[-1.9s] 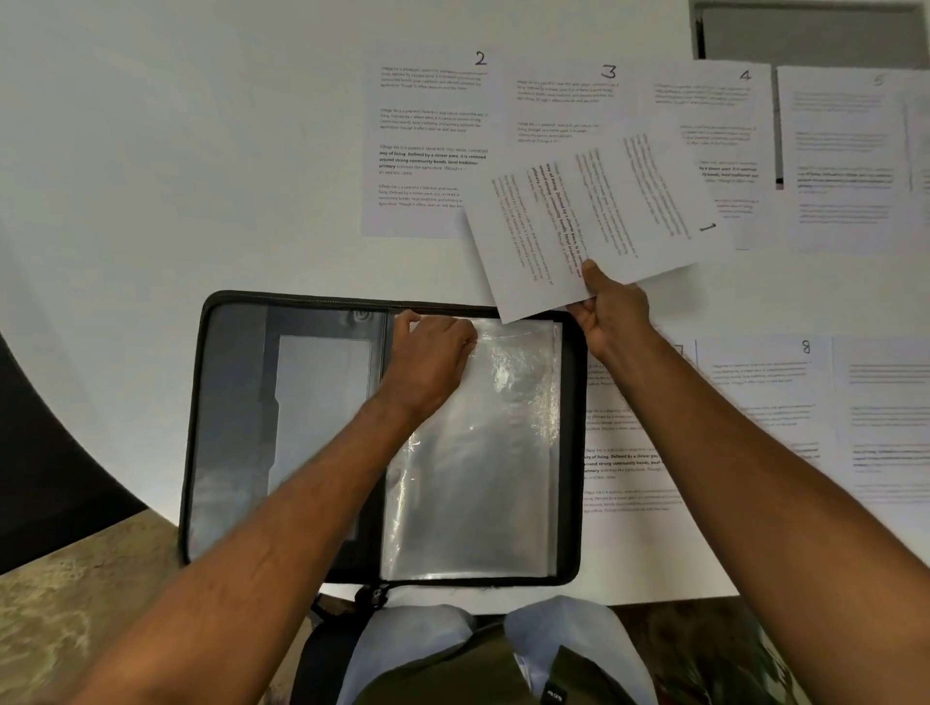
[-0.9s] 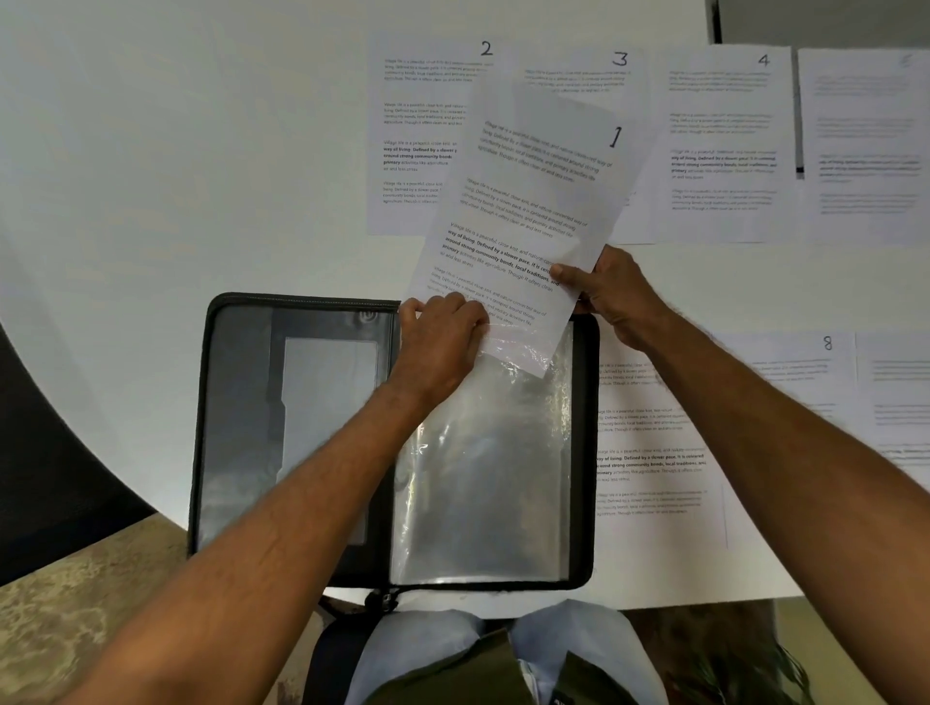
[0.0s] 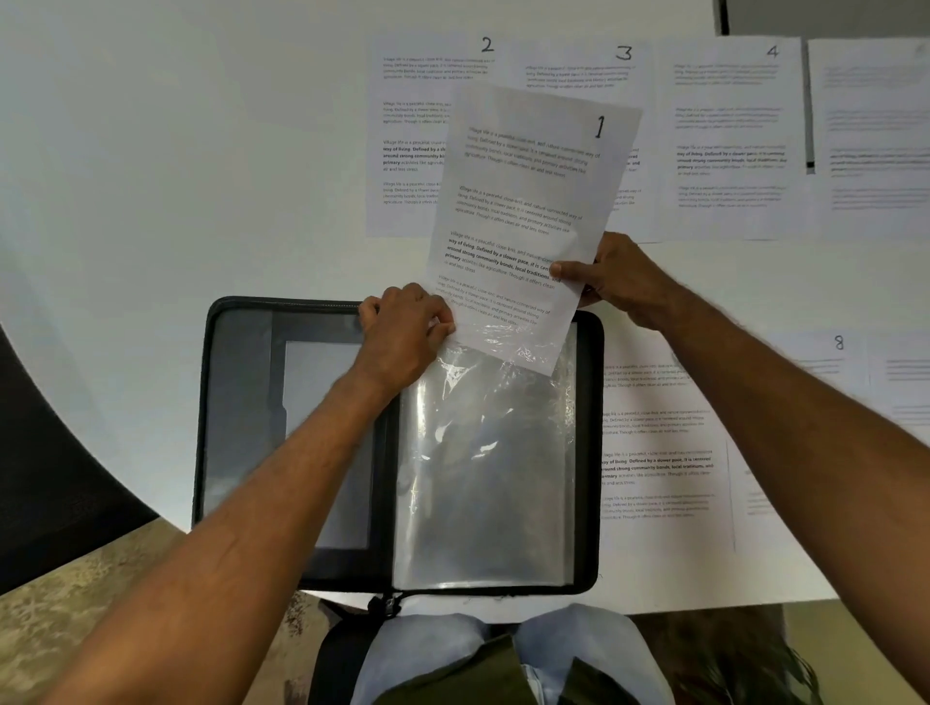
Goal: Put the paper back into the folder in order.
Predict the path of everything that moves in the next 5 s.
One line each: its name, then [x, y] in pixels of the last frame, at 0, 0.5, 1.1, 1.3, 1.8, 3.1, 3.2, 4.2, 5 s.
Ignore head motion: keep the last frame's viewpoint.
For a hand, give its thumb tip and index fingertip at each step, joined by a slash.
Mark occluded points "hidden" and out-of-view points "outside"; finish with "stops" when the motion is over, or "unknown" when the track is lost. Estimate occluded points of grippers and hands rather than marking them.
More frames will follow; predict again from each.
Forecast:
printed sheet numbered 1: [526, 225] [504, 243] [488, 293] [486, 294] [481, 317] [480, 357] [480, 357] [480, 421] [477, 464]
right hand: [550, 269]/[550, 247] [544, 283]/[539, 261] [533, 320]/[525, 296] [531, 295]/[526, 280] [531, 301]/[529, 297] [518, 271]/[520, 268] [511, 251]/[510, 246] [495, 343]/[487, 339] [492, 371]/[494, 361]

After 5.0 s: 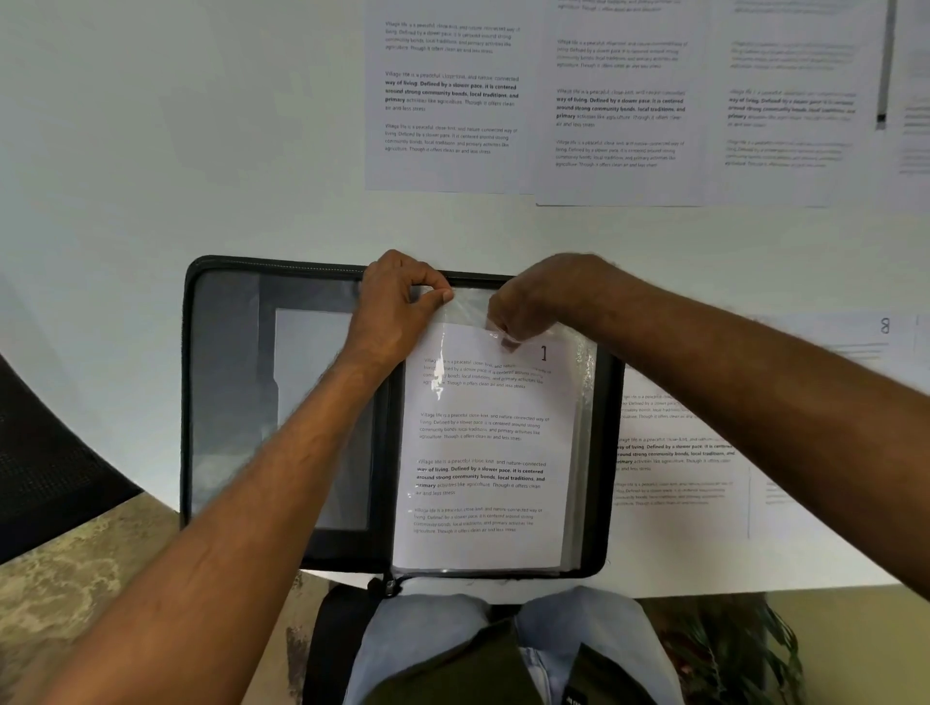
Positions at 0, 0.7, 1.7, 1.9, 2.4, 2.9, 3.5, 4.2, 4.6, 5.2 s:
printed sheet numbered 1: [487, 451] [491, 456] [432, 482] [355, 462] [295, 462] [304, 441] stops
clear plastic sleeve: [490, 433] [492, 438] [427, 481] [342, 460] [284, 459] [307, 433] [304, 424] stops
left hand: [449, 291]/[449, 292] [444, 319]/[436, 280] [370, 416]/[383, 421] [296, 409]/[336, 425] [189, 407]/[253, 408] [278, 448]/[213, 408] [425, 359]/[410, 310] [415, 167]/[358, 121] [435, 154]/[379, 120] [383, 154]/[325, 79]
right hand: [505, 349]/[506, 337] [522, 327]/[534, 315] [426, 463]/[417, 457] [340, 460]/[328, 462] [301, 468]/[283, 471] [377, 447]/[361, 439] [516, 341]/[510, 311] [487, 184]/[516, 129] [468, 180]/[508, 133] [494, 188]/[508, 131]

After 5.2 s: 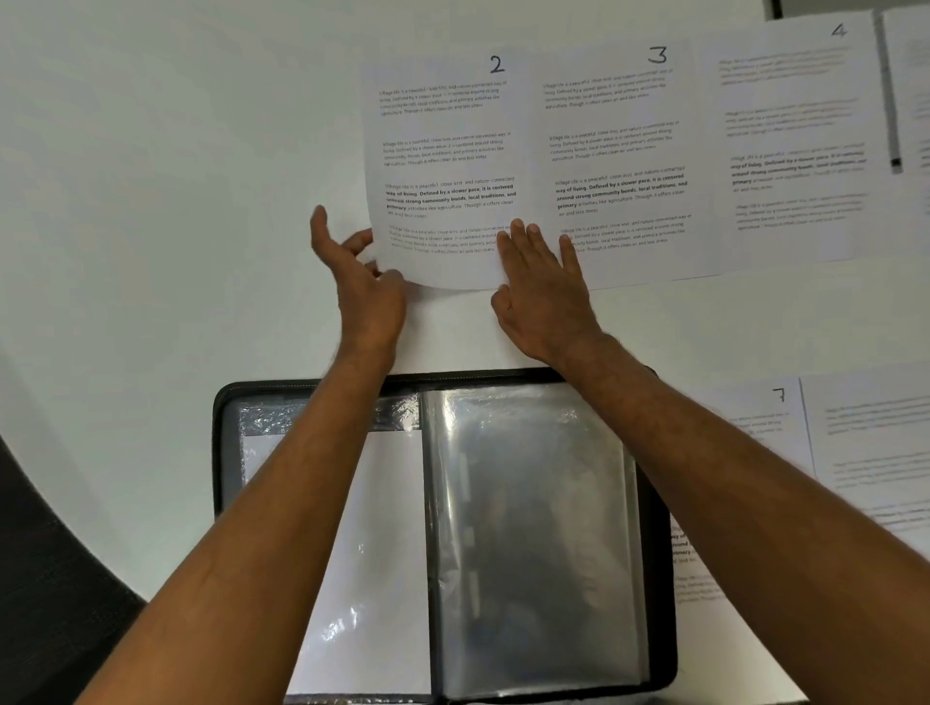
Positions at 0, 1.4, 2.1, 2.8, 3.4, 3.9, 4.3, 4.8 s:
printed sheet numbered 2: [448, 172] [579, 332] [709, 386] [738, 289] [710, 235] [646, 225] [588, 236] [557, 251]
left hand: [392, 273]/[331, 214] [453, 453]/[463, 423] [475, 464]/[472, 423] [492, 468]/[491, 453] [517, 412]/[523, 407] [516, 419]/[527, 423] [517, 417]/[526, 422] [523, 407]/[526, 412]
right hand: [504, 286]/[511, 230] [613, 403]/[622, 372] [714, 454]/[734, 427] [711, 373]/[727, 354] [684, 315]/[690, 307] [637, 300]/[646, 284] [604, 314]/[613, 294] [588, 324]/[594, 303]

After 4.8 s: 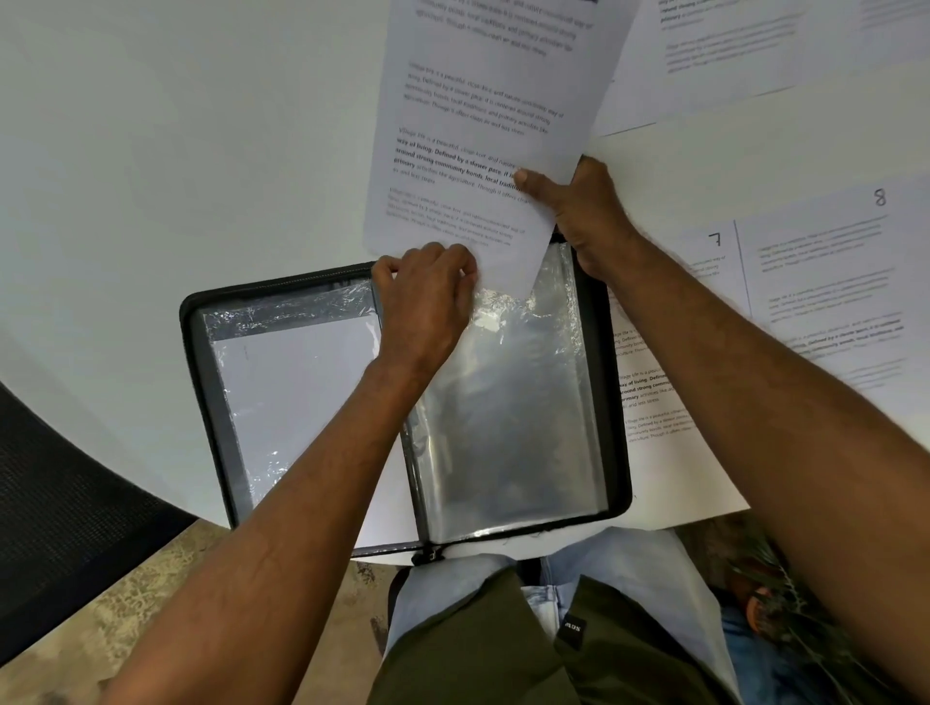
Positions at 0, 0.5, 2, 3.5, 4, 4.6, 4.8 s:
printed sheet numbered 2: [487, 116] [494, 148] [466, 166] [472, 298] [472, 314] [476, 345] [477, 351]
left hand: [463, 271]/[467, 277] [460, 263]/[464, 265] [387, 242]/[385, 247] [389, 240]/[378, 256] [392, 245]/[380, 260] [387, 253]/[387, 260] [384, 255]/[392, 252]
right hand: [516, 180]/[524, 162] [523, 202]/[525, 177] [515, 210]/[509, 183] [493, 236]/[497, 214] [499, 229]/[502, 218] [490, 235]/[476, 223] [489, 237]/[472, 232]

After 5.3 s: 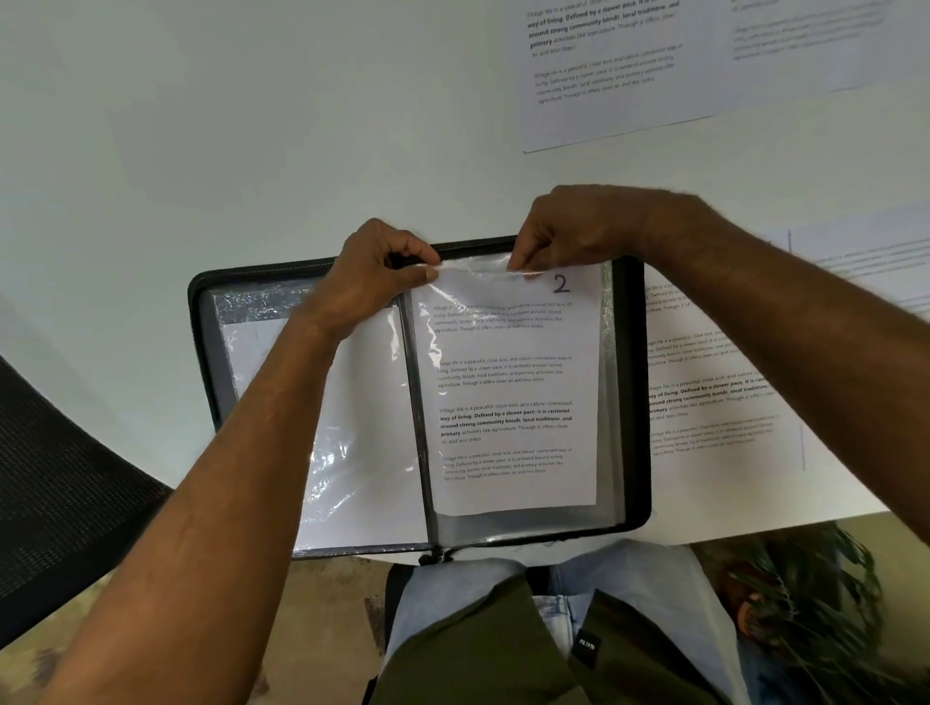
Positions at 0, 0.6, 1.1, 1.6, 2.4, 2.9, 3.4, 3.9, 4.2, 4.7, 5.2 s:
printed sheet numbered 2: [509, 392] [508, 416] [513, 425] [515, 426] [500, 439] [370, 442] [344, 444] [348, 435] [310, 418] stops
clear plastic sleeve: [514, 398] [512, 403] [515, 407] [517, 400] [506, 405] [376, 413] [347, 418] [348, 414] [330, 412] [308, 402] [308, 402]
left hand: [435, 273]/[437, 265] [435, 276]/[435, 276] [434, 270]/[431, 272] [442, 272]/[440, 270] [431, 398]/[427, 381] [321, 406]/[358, 405] [217, 423]/[288, 409] [245, 430]/[239, 423] [295, 436]/[207, 404] [426, 342]/[413, 275] [526, 155]/[495, 101]
right hand: [524, 272]/[506, 275] [523, 291]/[512, 295] [523, 300]/[518, 309] [530, 267]/[540, 265] [531, 425]/[523, 410] [361, 458]/[351, 440] [323, 470]/[316, 449] [397, 445]/[373, 426] [492, 388]/[469, 365] [583, 279]/[569, 245] [627, 120]/[681, 53]

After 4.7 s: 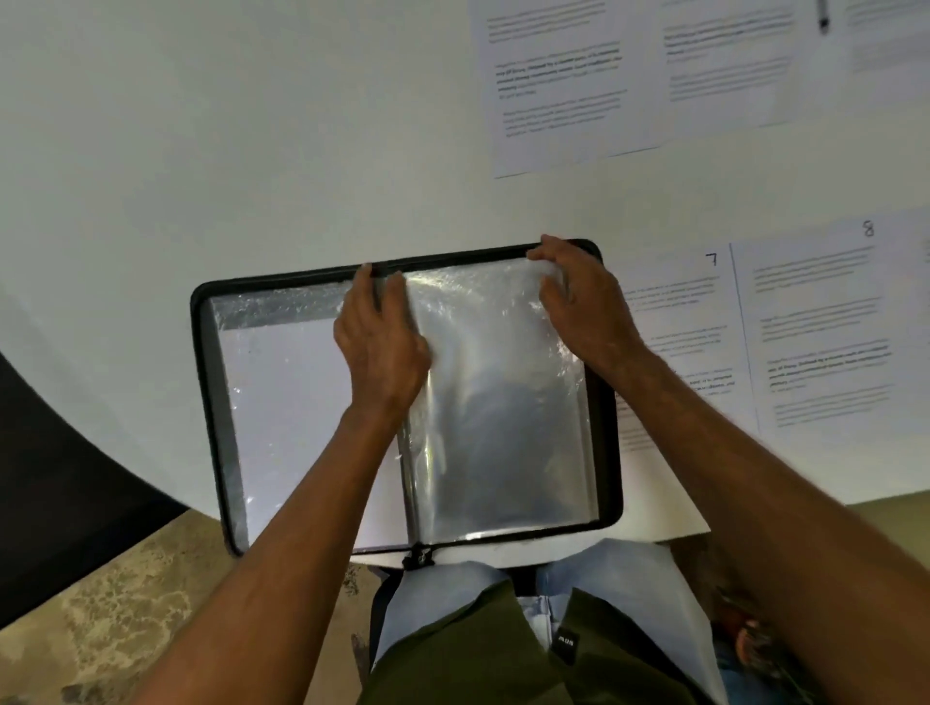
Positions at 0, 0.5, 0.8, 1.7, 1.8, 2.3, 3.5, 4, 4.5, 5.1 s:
printed sheet numbered 3: [558, 65] [558, 65] [558, 65] [525, 50] [519, 59] [527, 120] [574, 271] [602, 199] [671, 153] [616, 109]
left hand: [408, 343]/[397, 282] [496, 179]/[469, 135] [523, 153]/[480, 111] [489, 119]/[471, 104] [485, 135]/[478, 112] [459, 223]/[461, 199] [427, 345]/[429, 307] [433, 333]/[441, 297] [440, 295]/[442, 286] [448, 305]/[457, 307]
right hand: [547, 282]/[533, 253] [580, 149]/[623, 95] [561, 134]/[625, 87] [563, 138]/[603, 96] [562, 144]/[597, 100] [597, 164]/[628, 148] [612, 309]/[618, 289] [623, 265]/[636, 244] [641, 228]/[645, 222] [581, 194]/[597, 183]

